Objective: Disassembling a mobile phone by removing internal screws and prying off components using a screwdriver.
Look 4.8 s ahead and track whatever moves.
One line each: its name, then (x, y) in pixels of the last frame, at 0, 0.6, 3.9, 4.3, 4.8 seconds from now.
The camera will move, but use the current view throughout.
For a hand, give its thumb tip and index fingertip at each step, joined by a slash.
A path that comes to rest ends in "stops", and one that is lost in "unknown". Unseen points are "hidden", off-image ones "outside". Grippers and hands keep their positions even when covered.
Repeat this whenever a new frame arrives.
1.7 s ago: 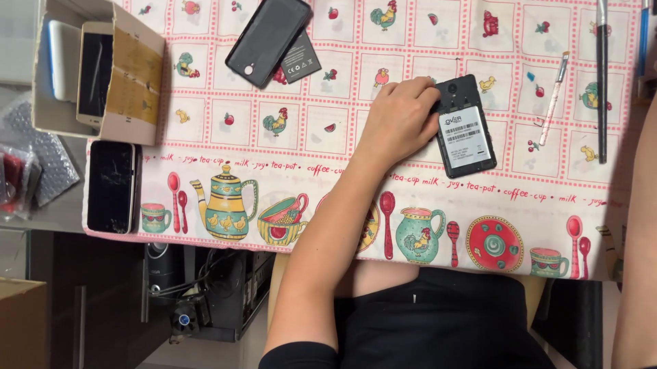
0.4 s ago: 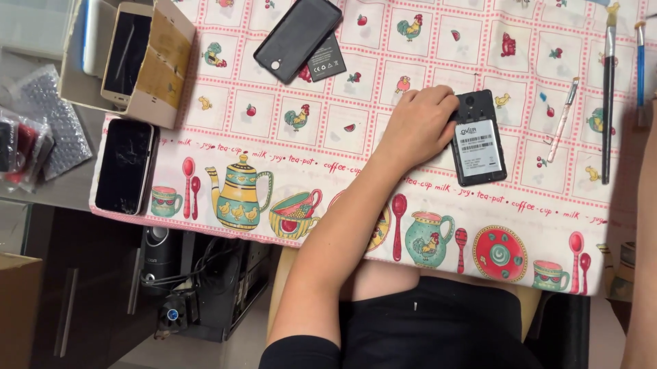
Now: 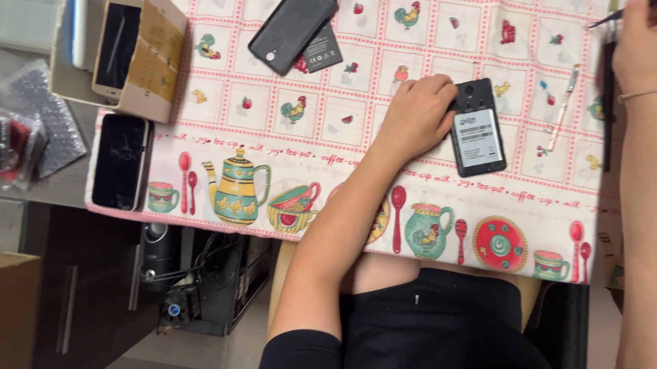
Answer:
left hand: (454, 110)/(451, 101) (454, 112)/(447, 74) (464, 147)/(440, 93) (457, 147)/(437, 94) (456, 144)/(434, 88)

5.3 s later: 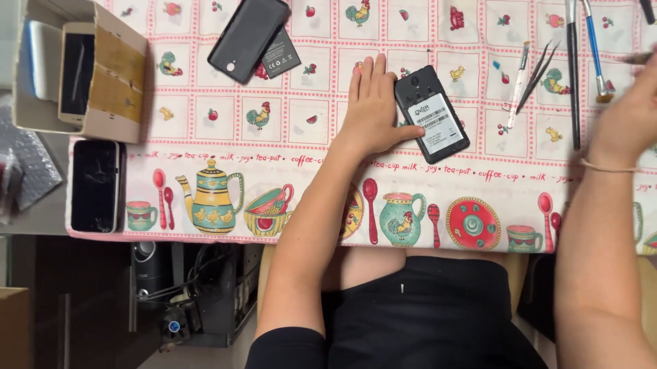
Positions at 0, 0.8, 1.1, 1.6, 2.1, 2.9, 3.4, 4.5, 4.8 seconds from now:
yellow and black precision screwdriver: (639, 58) (474, 50) (463, 50) (443, 55) (439, 48) (439, 67) (441, 64) (445, 59) (448, 56)
left hand: (424, 131)/(393, 79) (430, 134)/(395, 78) (429, 133)/(397, 77) (429, 131)/(397, 78) (430, 134)/(399, 60) (430, 127)/(429, 72) stops
right hand: outside/(636, 71) (464, 60)/(540, 33) (453, 66)/(524, 34) (457, 72)/(518, 36) (464, 74)/(491, 42) (454, 90)/(469, 72) (464, 89)/(482, 75) (469, 84)/(497, 64) (472, 85)/(496, 58)

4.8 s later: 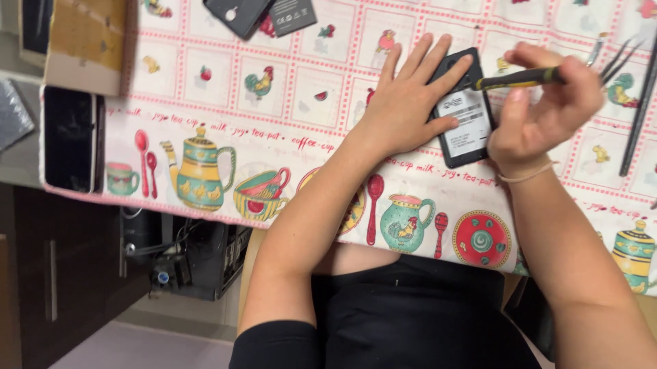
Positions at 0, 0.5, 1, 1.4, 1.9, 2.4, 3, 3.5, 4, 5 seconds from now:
black smartphone with back cover removed: (462, 109) (464, 108) (462, 109) (461, 110) (462, 111) (463, 111) (462, 111) (462, 112) (464, 111) (404, 79)
yellow and black precision screwdriver: (519, 79) (527, 67) (520, 73) (516, 74) (505, 70) (507, 70) (498, 73) hidden hidden hidden
left hand: (455, 124)/(470, 58) (455, 122)/(457, 47) (456, 123)/(459, 47) (456, 124)/(458, 48) (457, 125)/(455, 52) (458, 124)/(456, 52) (456, 123)/(457, 54) (457, 122)/(455, 56) (449, 97)/(448, 63) (347, 29)/outside
right hand: (522, 90)/(567, 64) (517, 69)/(588, 50) (526, 83)/(587, 51) (521, 81)/(580, 59) (499, 66)/(598, 57) (501, 64)/(594, 59) (504, 62)/(578, 55) unknown

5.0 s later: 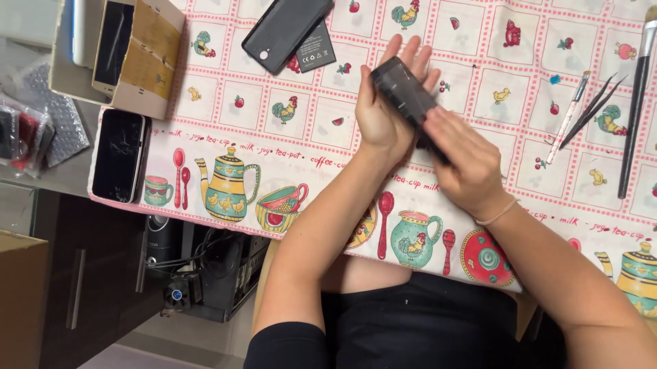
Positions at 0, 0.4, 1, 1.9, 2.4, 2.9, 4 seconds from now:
black smartphone with back cover removed: (413, 108) (417, 104) (438, 102) (444, 98) (440, 102) hidden (451, 138)
yellow and black precision screwdriver: hidden (430, 157) (430, 157) (430, 157) (430, 157) (452, 163) (495, 93)
left hand: (363, 66)/(398, 38) (351, 68)/(417, 36) (353, 59)/(421, 30) (426, 73)/(415, 64) (422, 72)/(413, 66) unknown
right hand: (440, 142)/(425, 124) (449, 149)/(424, 137) (463, 133)/(460, 109) (461, 125)/(482, 95) (452, 126)/(474, 95) (452, 173)/(465, 147) (495, 90)/(586, 87)

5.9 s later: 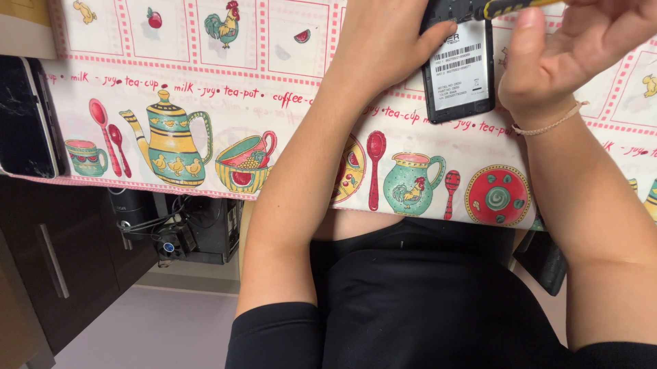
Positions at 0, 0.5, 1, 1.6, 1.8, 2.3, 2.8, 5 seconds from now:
black smartphone with back cover removed: hidden hidden (459, 47) (464, 36) (467, 36) (462, 44) stops
yellow and black precision screwdriver: (508, 6) outside outside outside outside outside stops
right hand: (531, 6)/outside outside outside (622, 58)/outside outside outside outside outside

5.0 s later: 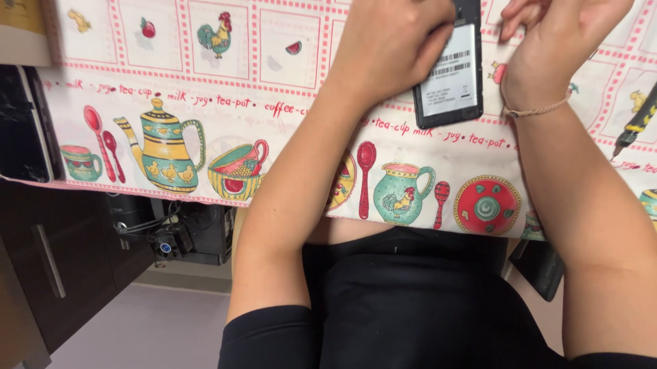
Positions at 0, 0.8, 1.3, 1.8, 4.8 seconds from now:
left hand: (450, 28)/(440, 27) (443, 25)/(441, 29) outside outside unknown

